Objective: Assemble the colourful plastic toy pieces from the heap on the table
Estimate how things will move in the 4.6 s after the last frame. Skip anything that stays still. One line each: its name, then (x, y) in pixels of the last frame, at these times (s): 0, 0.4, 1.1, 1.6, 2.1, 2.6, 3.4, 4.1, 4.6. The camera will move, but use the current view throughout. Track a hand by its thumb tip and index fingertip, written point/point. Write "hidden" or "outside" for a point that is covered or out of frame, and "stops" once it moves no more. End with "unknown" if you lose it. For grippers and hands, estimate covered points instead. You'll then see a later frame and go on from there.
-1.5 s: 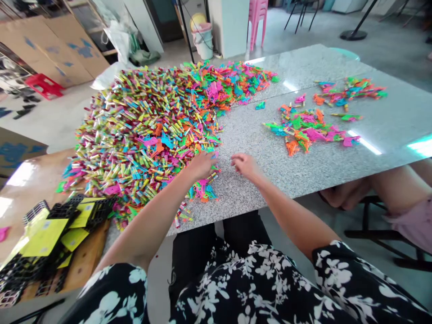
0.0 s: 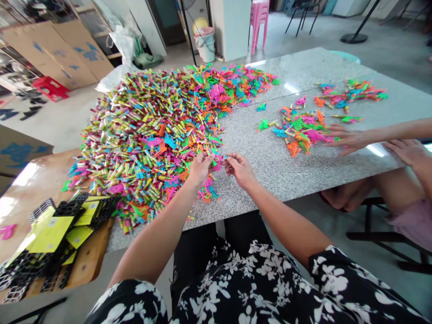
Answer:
pink toy gun with tube: (217, 162) (216, 163) (285, 147) (285, 147) (285, 147) hidden hidden hidden hidden
pink plastic toy gun: hidden hidden hidden hidden (216, 166) (220, 165) (222, 167) (222, 168) (223, 171)
small yellow-wrapped tube: hidden hidden hidden (218, 171) (225, 166) (229, 163) (231, 163) (232, 164) (233, 170)
left hand: (217, 153)/(212, 156) (213, 153)/(211, 159) (206, 173)/(207, 168) (200, 180)/(202, 174) (213, 169)/(211, 171) (227, 174)/(227, 167) (223, 167)/(217, 165) (225, 166)/(219, 165) (228, 169)/(221, 168)
right hand: (226, 157)/(226, 157) (222, 163)/(223, 162) (214, 176)/(212, 177) (220, 175)/(220, 173) (226, 168)/(225, 166) (228, 161)/(230, 161) (233, 163)/(231, 164) (235, 164)/(232, 164) (237, 170)/(234, 170)

